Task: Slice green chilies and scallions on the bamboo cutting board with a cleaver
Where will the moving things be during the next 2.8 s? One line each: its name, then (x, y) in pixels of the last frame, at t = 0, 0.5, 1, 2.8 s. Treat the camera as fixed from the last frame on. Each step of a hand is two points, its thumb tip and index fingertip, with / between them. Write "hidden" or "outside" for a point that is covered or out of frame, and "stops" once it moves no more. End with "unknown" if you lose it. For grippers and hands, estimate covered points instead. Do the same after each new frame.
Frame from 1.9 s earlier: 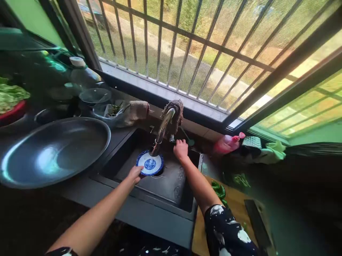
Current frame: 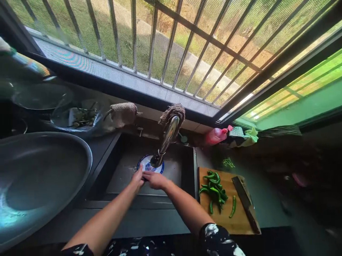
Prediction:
blue and white patterned plate: (151, 166) (157, 170) (150, 169) (162, 179)
right hand: (148, 180)/(141, 175) (164, 179)/(160, 178) (171, 171)/(168, 168) (164, 182)/(163, 176)

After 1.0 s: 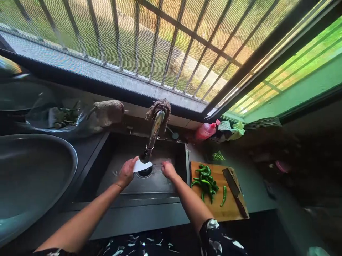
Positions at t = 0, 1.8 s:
blue and white patterned plate: (142, 166) (154, 174)
right hand: (164, 167)/(161, 164) (156, 178)/(156, 172)

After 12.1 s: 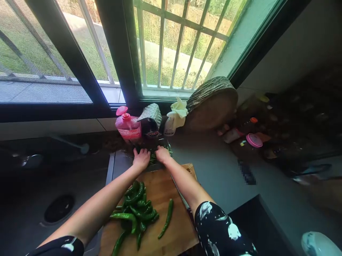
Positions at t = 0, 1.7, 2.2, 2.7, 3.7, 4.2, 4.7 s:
left hand: (147, 155)/(148, 156) (147, 158)/(146, 153) (146, 159)/(149, 150) (145, 155)/(151, 144) (147, 156)/(150, 150) (146, 156)/(149, 150) (144, 152)/(147, 147)

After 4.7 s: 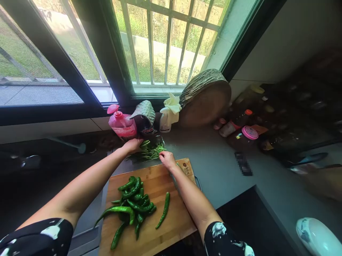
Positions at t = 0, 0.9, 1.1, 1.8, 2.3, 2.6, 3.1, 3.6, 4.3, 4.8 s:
cleaver with dark red handle: (180, 168) (181, 183) (182, 181) (190, 174) (190, 177) (190, 174) (190, 175) (189, 174) (188, 172) (188, 171)
handful of green scallions: (143, 145) (137, 137) (157, 159) (182, 174) (177, 175) (181, 171) (181, 175) (181, 174) stops
left hand: (140, 149)/(143, 145) (148, 141)/(144, 137) (163, 165)/(161, 159) (184, 184)/(184, 167) (177, 180)/(179, 169) (183, 176)/(182, 165) (184, 171)/(181, 168) (183, 182)/(184, 171) (184, 177)/(182, 167) (184, 175)/(183, 171)
right hand: (160, 156)/(158, 155) (188, 213)/(189, 205) (192, 211)/(192, 205) (200, 196)/(202, 198) (200, 200)/(201, 201) (199, 195)/(200, 197) (198, 198)/(199, 200) (199, 198)/(201, 200) (198, 191)/(197, 190) (198, 188)/(197, 189)

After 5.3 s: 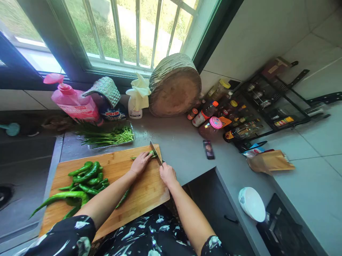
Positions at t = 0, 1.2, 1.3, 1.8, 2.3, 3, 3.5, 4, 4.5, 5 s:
cleaver with dark red handle: (156, 154) (152, 152) (153, 152) (154, 155) (151, 153) (152, 154) (151, 157) (149, 155) stops
left hand: (150, 158)/(153, 154) (152, 157)/(152, 155) (152, 158)/(152, 155) (151, 158)/(150, 156) (150, 158)/(150, 158) (147, 159)/(148, 156) (147, 158)/(149, 157) (147, 162)/(148, 155) (145, 160)/(147, 157) (145, 161)/(146, 158)
right hand: (162, 167)/(162, 168) (161, 169)/(158, 157) (161, 169)/(159, 156) (162, 170)/(159, 157) (160, 171)/(157, 157) (160, 169)/(158, 156) (160, 173)/(157, 158) (158, 172)/(155, 157) (157, 173)/(156, 158) (156, 172)/(154, 156)

